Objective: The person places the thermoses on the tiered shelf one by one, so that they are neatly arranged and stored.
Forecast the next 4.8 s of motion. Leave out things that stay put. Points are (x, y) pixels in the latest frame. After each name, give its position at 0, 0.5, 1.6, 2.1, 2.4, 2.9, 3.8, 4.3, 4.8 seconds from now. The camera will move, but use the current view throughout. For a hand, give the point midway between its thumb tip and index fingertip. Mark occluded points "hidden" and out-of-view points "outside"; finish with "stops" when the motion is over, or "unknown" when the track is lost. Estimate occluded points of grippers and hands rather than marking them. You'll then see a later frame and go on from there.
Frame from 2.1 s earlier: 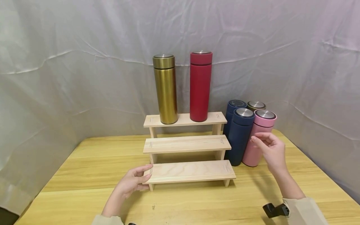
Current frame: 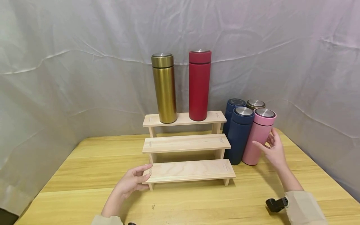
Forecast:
pink thermos: (258, 137) (258, 137) (262, 139) (263, 139) (263, 139) (267, 137) (264, 143) (259, 139) (251, 133)
right hand: (262, 133) (263, 134) (264, 138) (263, 138) (264, 138) (268, 136) (264, 141) (259, 137) (250, 132)

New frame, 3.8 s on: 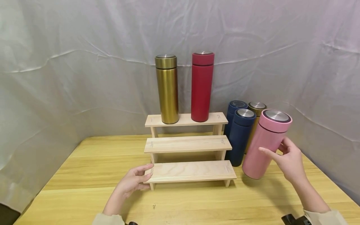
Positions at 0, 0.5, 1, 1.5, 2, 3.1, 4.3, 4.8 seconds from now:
pink thermos: (265, 144) (261, 141) (252, 135) (244, 130) (230, 127) (200, 118) (176, 113) (171, 111)
right hand: (265, 143) (261, 139) (252, 134) (244, 129) (229, 125) (200, 117) (175, 110) (172, 108)

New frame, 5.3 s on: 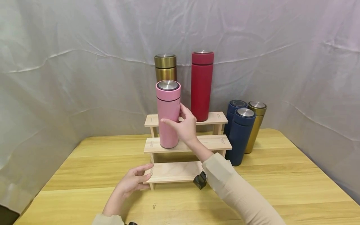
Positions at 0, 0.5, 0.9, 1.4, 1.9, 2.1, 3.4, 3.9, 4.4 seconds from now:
right hand: (169, 110) (169, 110) (171, 109) (171, 109) (175, 110) (177, 113) (200, 127) (214, 132) (228, 132)

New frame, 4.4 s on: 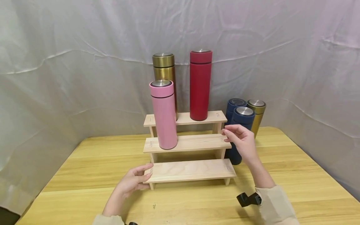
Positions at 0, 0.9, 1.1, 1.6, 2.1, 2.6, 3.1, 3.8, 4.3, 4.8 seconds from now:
navy blue thermos with silver top: (240, 133) (240, 133) (240, 133) (240, 133) (240, 133) (240, 135) (240, 136) (243, 132) (244, 127) (247, 120)
right hand: (227, 131) (250, 123) (254, 123) (251, 123) (246, 129) (241, 132) (241, 133) (245, 130) (245, 123) (248, 116)

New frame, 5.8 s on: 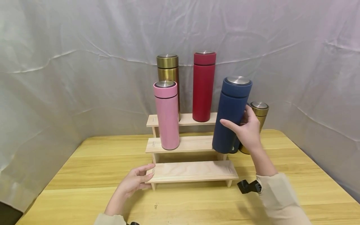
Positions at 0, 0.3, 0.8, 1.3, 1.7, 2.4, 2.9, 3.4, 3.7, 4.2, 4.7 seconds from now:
navy blue thermos with silver top: (231, 115) (222, 113) (210, 112) (205, 113) stops
right hand: (231, 111) (223, 109) (211, 109) (207, 109) (206, 108) (209, 109) (218, 111) (228, 117) (234, 119) (242, 125) (249, 128)

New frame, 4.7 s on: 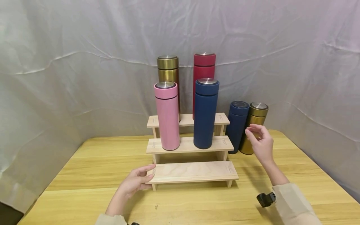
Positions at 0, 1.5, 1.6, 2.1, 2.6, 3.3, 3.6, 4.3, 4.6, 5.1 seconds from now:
gold thermos: (253, 128) (253, 128) (253, 128) (253, 128) (255, 128) (260, 129) (261, 130) (261, 133) (258, 135) (246, 138)
right hand: (249, 128) (260, 121) (259, 120) (258, 119) (259, 121) (265, 121) (266, 122) (266, 125) (262, 127) (251, 129)

